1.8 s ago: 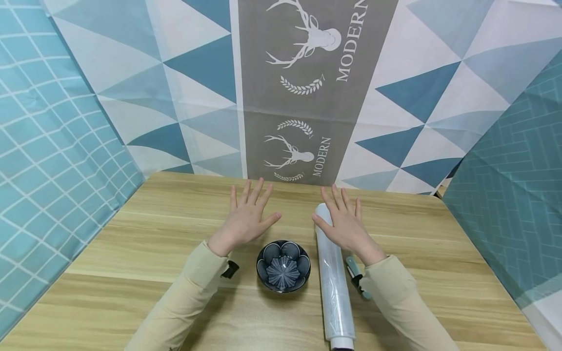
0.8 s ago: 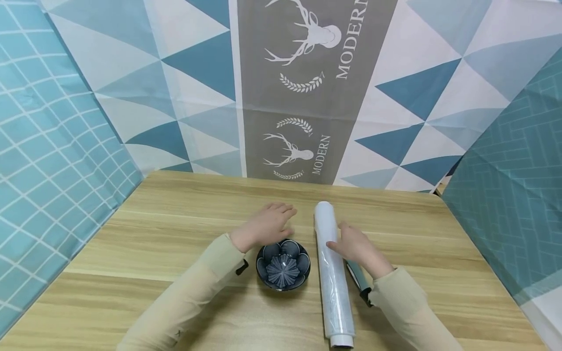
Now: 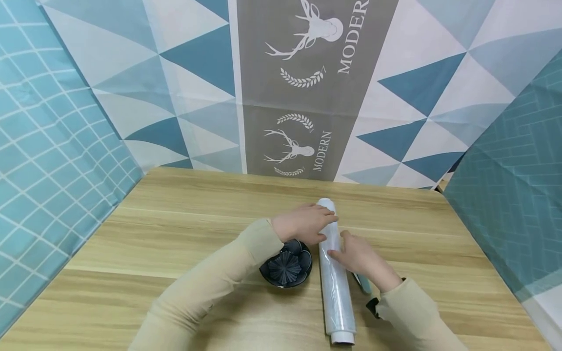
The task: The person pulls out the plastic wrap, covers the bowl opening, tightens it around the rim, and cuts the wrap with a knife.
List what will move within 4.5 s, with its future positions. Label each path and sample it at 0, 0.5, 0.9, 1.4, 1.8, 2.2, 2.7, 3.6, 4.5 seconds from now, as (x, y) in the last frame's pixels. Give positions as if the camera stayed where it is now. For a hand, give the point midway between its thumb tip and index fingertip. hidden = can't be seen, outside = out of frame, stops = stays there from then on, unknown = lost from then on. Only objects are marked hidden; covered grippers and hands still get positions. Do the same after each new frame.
roll of plastic wrap: (334, 268) (334, 268) (334, 269) (333, 269) (331, 268) (326, 259) (319, 249) (310, 237) (302, 230)
left hand: (328, 229) (335, 236) (334, 242) (331, 243) (328, 240) (321, 234) (309, 227) (295, 217) (284, 213)
right hand: (334, 244) (335, 258) (331, 275) (329, 278) (327, 275) (322, 269) (316, 257) (314, 248) (308, 239)

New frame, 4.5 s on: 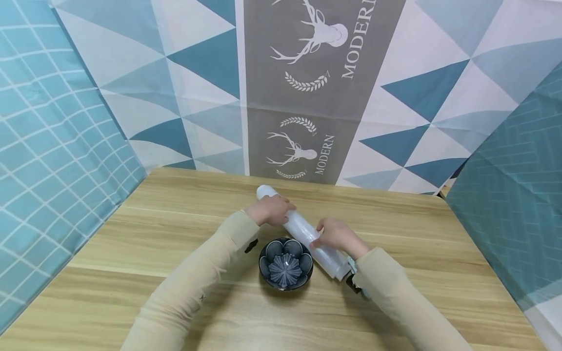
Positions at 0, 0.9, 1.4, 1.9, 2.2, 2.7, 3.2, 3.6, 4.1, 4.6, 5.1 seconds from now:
roll of plastic wrap: (304, 232) (290, 219) (287, 222) (285, 224) (285, 223) (285, 223) (285, 222) stops
left hand: (286, 215) (271, 208) (267, 213) (267, 216) (262, 213) (254, 219) (250, 218) (251, 216) stops
right hand: (310, 242) (304, 224) (307, 218) (306, 219) (306, 218) (308, 219) (308, 216) (310, 215) (311, 213) (313, 212) (315, 211)

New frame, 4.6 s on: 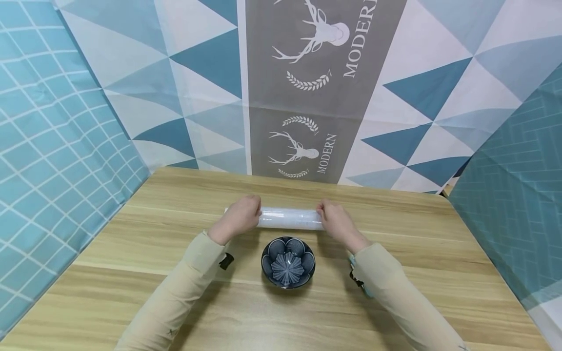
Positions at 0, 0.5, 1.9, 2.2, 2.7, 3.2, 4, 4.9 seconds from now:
roll of plastic wrap: (287, 218) (287, 218) (288, 221) (287, 222) (287, 225) (286, 226) (287, 230) (287, 232)
left hand: (252, 214) (254, 211) (253, 210) (252, 210) (248, 210) (247, 215) (245, 233) (246, 276)
right hand: (314, 212) (317, 210) (319, 210) (321, 210) (320, 211) (324, 212) (332, 228) (331, 270)

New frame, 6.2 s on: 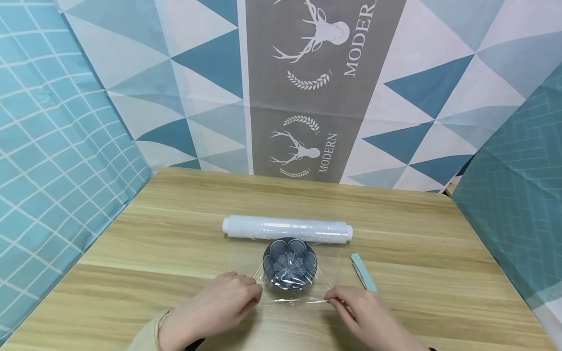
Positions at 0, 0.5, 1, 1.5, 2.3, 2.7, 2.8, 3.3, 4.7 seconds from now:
left hand: (249, 307) (249, 306) (249, 294) (251, 281) (254, 273) (257, 273) (257, 273) (254, 270) (246, 266)
right hand: (322, 303) (320, 301) (316, 292) (318, 284) (315, 270) (315, 269) (315, 269) (320, 268) (326, 271)

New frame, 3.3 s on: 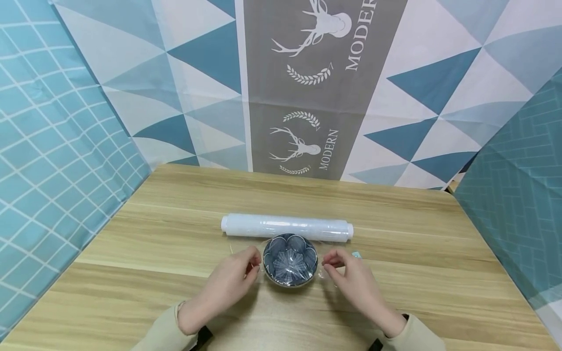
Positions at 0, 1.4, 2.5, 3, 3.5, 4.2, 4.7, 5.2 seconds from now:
left hand: (252, 270) (245, 265) (257, 261) (254, 262) (254, 262) (253, 263) (268, 270) (273, 264)
right hand: (320, 267) (326, 270) (314, 262) (315, 264) (314, 266) (319, 257) (315, 229) (305, 224)

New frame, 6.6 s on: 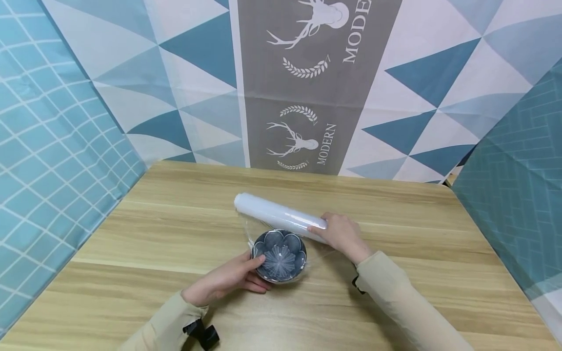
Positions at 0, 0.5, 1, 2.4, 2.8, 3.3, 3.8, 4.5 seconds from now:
roll of plastic wrap: (292, 220) (297, 223) (302, 225) (319, 239) (321, 247) (323, 251) stops
dark blue patterned bowl: (279, 256) (276, 253) (272, 248) (275, 236) stops
left hand: (261, 256) (254, 249) (250, 241) (257, 221) (260, 218) (261, 214) stops
right hand: (311, 225) (314, 233) (318, 239) (321, 246) (319, 251) (323, 252) (321, 252) (349, 270)

